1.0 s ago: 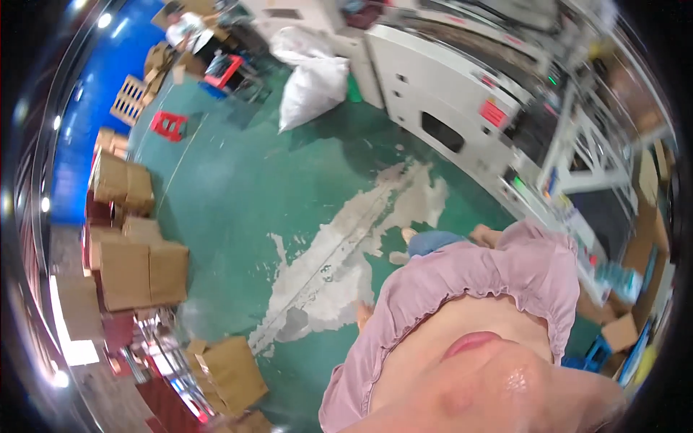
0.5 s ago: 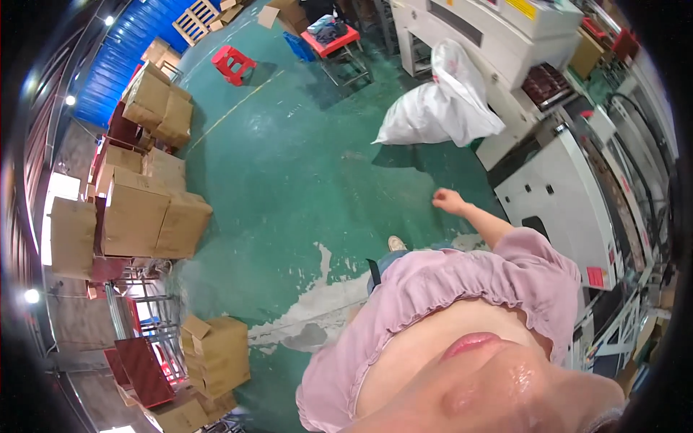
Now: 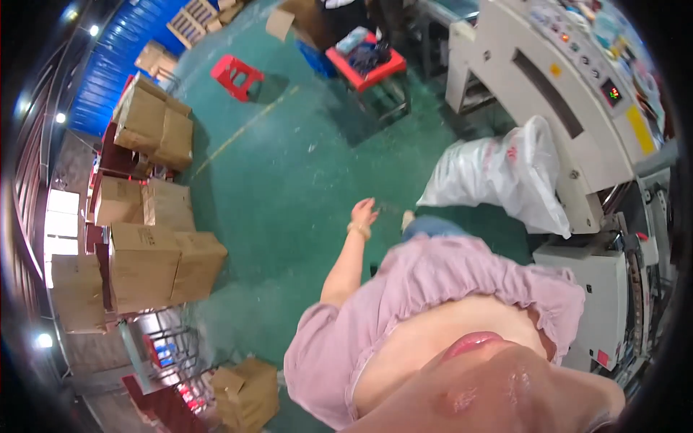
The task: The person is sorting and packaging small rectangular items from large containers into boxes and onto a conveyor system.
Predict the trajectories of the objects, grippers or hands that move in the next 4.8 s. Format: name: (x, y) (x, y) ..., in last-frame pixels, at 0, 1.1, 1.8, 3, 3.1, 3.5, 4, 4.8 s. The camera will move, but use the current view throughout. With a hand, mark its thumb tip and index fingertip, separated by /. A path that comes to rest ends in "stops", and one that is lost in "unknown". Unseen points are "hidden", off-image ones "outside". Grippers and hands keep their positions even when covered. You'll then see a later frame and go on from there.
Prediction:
wrapped twin pack of clear plastic boxes with teal labels: (352, 40) hidden (303, 60) (289, 14) (293, 13) (297, 17) (295, 24) (301, 22)
left hand: (362, 206)/(360, 208) (333, 79)/(323, 73) (318, 96)/(317, 104) (276, 42)/(299, 43) (284, 34)/(304, 35) (307, 27)/(315, 27) (301, 30)/(315, 34) (309, 25)/(331, 28)
right hand: (477, 218)/(479, 216) (376, 140)/(381, 142) (356, 123)/(361, 124) (334, 34)/(334, 37) (338, 33)/(338, 36) (324, 40)/(336, 38) (319, 41)/(328, 43) (332, 40)/(340, 38)

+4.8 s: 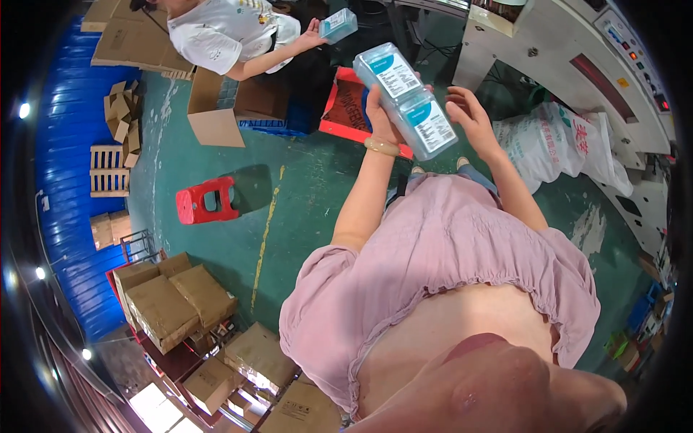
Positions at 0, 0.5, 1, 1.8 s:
wrapped twin pack of clear plastic boxes with teal labels: (406, 101) (408, 91) (406, 94) (424, 107)
left hand: (375, 83)/(406, 73) (383, 74)/(400, 69) (399, 88)/(390, 78) (391, 81)/(418, 79)
right hand: (448, 109)/(445, 95) (430, 122)/(437, 100) (433, 117)/(435, 88) (439, 126)/(439, 110)

